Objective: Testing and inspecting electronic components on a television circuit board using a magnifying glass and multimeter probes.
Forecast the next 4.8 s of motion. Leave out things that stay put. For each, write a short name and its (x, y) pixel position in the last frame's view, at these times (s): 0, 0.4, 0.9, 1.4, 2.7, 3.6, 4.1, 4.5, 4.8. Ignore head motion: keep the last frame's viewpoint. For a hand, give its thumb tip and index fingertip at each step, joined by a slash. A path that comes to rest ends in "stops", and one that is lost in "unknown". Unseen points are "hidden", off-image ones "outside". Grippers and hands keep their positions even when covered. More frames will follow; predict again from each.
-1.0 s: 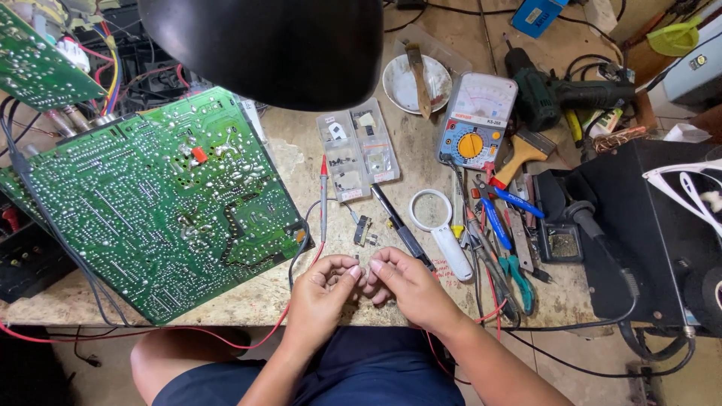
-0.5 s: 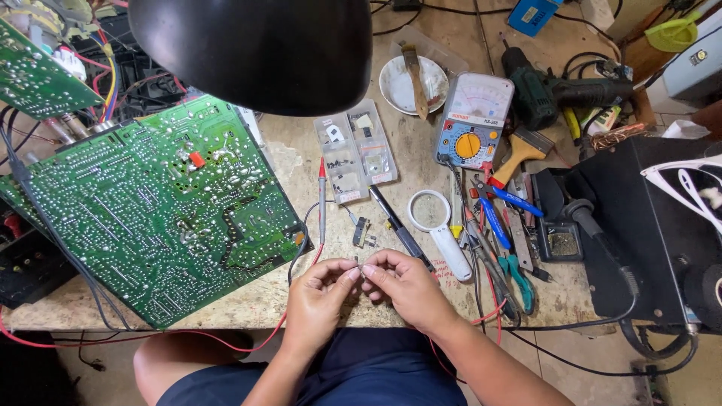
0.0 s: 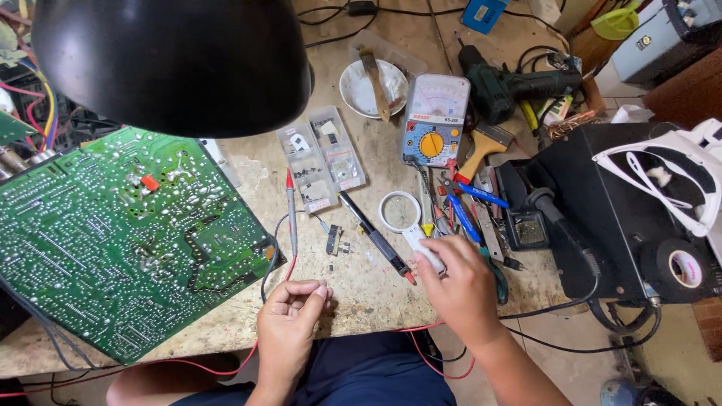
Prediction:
small electronic component with wire leads: (328, 283) (329, 282) (346, 287) (338, 292) (330, 294) (337, 288) (339, 287) (331, 284) (331, 292)
blue-handled flush cutters: (465, 202) (465, 202) (465, 202) (465, 202) (465, 202) (462, 195) (449, 234) (362, 300) (359, 302)
left hand: (322, 291)/(318, 289) (316, 287)/(317, 290) (337, 297)/(333, 298) (333, 301)/(328, 300) (328, 301)/(325, 296) (332, 295)/(330, 289) (332, 295)/(322, 296) (321, 292)/(310, 292) (322, 297)/(313, 297)
right hand: (419, 257)/(424, 243) (461, 245)/(468, 232) (360, 291)/(352, 280) (344, 286)/(345, 295) (411, 280)/(409, 264) (466, 222)/(475, 209) (464, 245)/(439, 246) (369, 308)/(377, 321) (365, 310)/(383, 321)

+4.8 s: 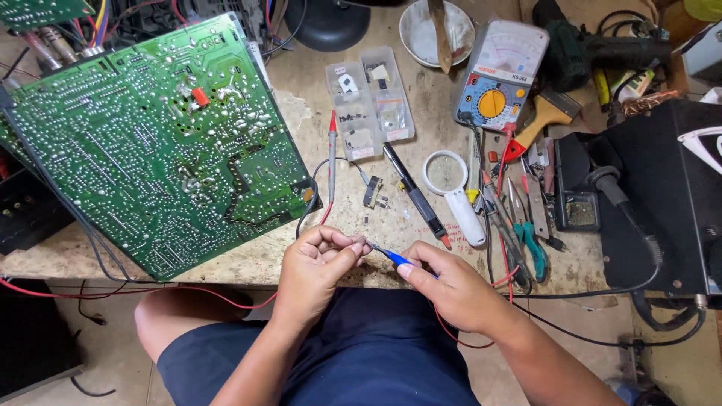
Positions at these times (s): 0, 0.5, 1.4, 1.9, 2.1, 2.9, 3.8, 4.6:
small electronic component with wire leads: (368, 244) (374, 252) (384, 254) (384, 259) (385, 259) (386, 263) (382, 264) hidden
blue-handled flush cutters: (396, 258) (404, 268) (410, 277) (414, 281) (415, 281) (419, 287) (449, 269) (520, 218)
left hand: (358, 248)/(349, 245) (366, 254)/(359, 252) (377, 259)/(367, 257) (379, 263)/(369, 262) (379, 264)/(370, 262) (380, 268)/(372, 265) (380, 269)/(370, 267) (355, 246)/(357, 248)
right hand: (402, 266)/(418, 280) (408, 275)/(423, 288) (419, 280)/(417, 296) (418, 285)/(429, 303) (418, 286)/(430, 301) (417, 291)/(429, 304) (446, 275)/(453, 281) (361, 265)/(365, 248)

